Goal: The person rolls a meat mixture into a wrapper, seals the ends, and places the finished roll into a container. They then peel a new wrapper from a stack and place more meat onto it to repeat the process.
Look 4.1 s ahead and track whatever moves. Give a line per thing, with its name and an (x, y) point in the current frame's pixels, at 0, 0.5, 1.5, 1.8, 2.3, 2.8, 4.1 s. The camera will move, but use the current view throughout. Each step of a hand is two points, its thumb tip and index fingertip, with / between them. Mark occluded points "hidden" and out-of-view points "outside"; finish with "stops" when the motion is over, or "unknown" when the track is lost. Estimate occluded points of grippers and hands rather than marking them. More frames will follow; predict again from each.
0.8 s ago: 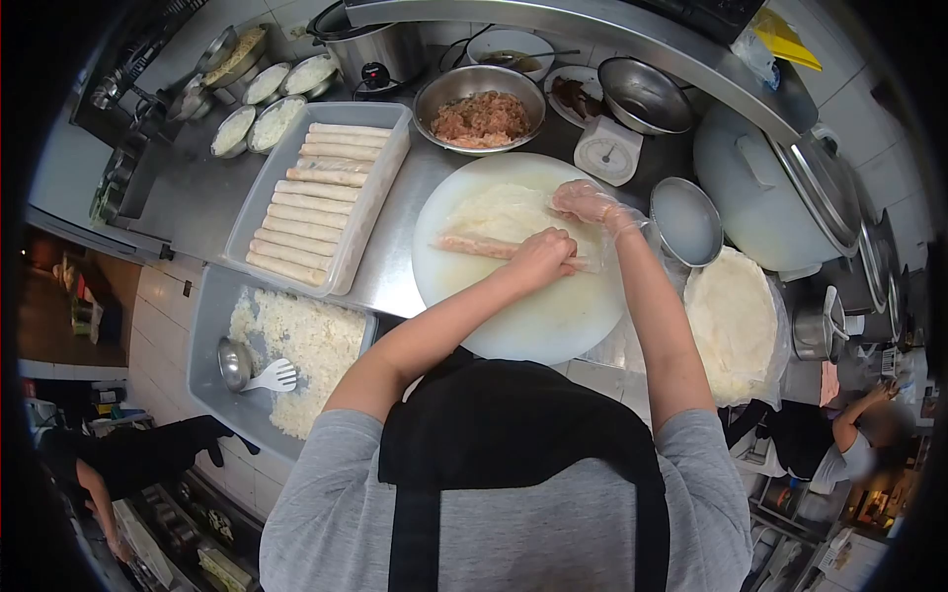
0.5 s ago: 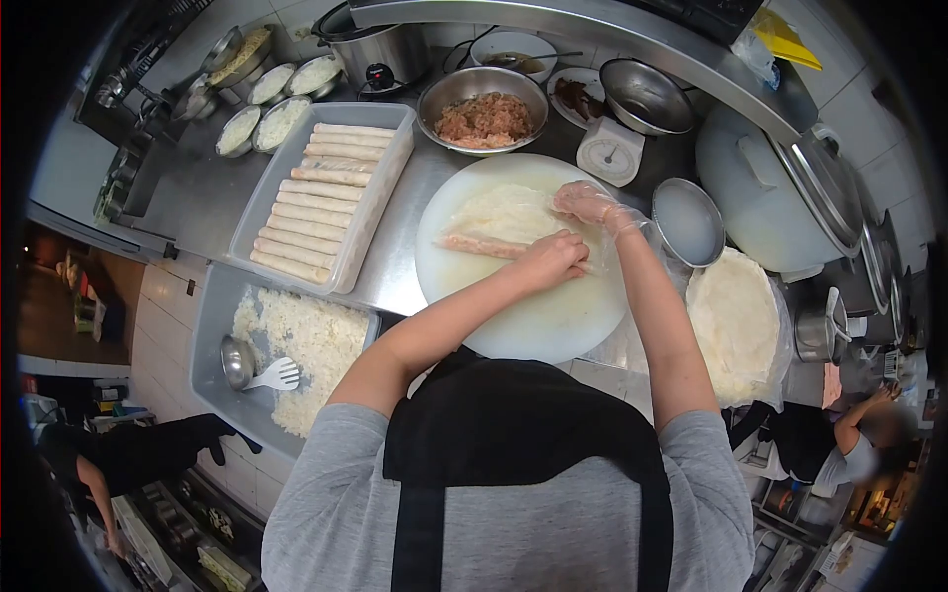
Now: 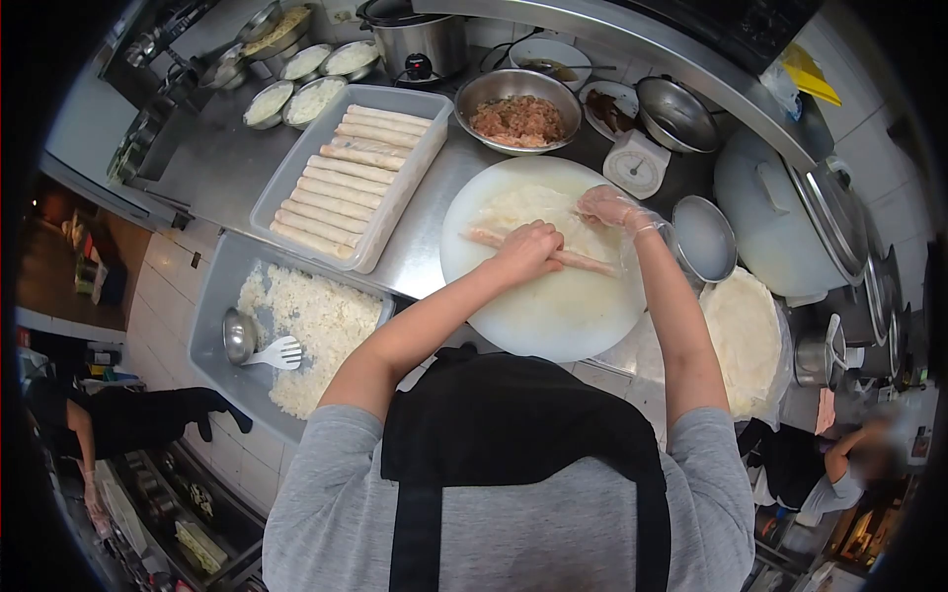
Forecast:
left hand: (557, 268)/(556, 252) (517, 257)/(516, 237) (509, 261)/(509, 243) (517, 262)/(516, 245) (532, 265)/(529, 248) (547, 270)/(543, 252) (606, 286)/(597, 266)
right hand: (574, 206)/(586, 217) (537, 191)/(544, 193) (524, 199)/(531, 200) (525, 198)/(531, 200) (528, 200)/(533, 200) (542, 199)/(538, 196) (550, 200)/(545, 196)

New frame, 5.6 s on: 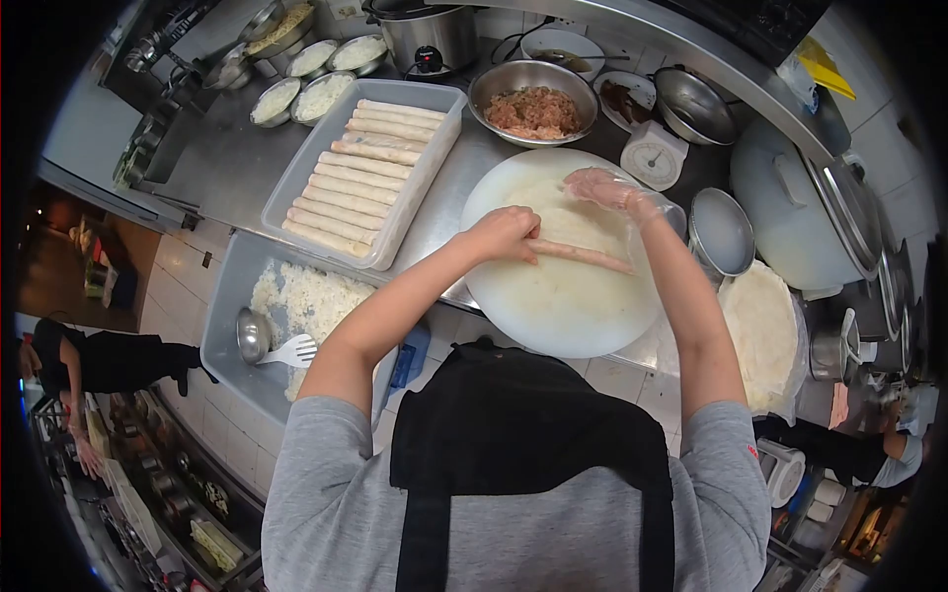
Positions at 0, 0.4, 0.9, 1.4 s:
left hand: (530, 260)/(527, 240) (542, 263)/(540, 243) (538, 250)/(541, 238) (551, 261)/(567, 238)
right hand: (570, 194)/(567, 185) (584, 269)/(583, 248) (590, 254)/(592, 244) (588, 254)/(585, 244)

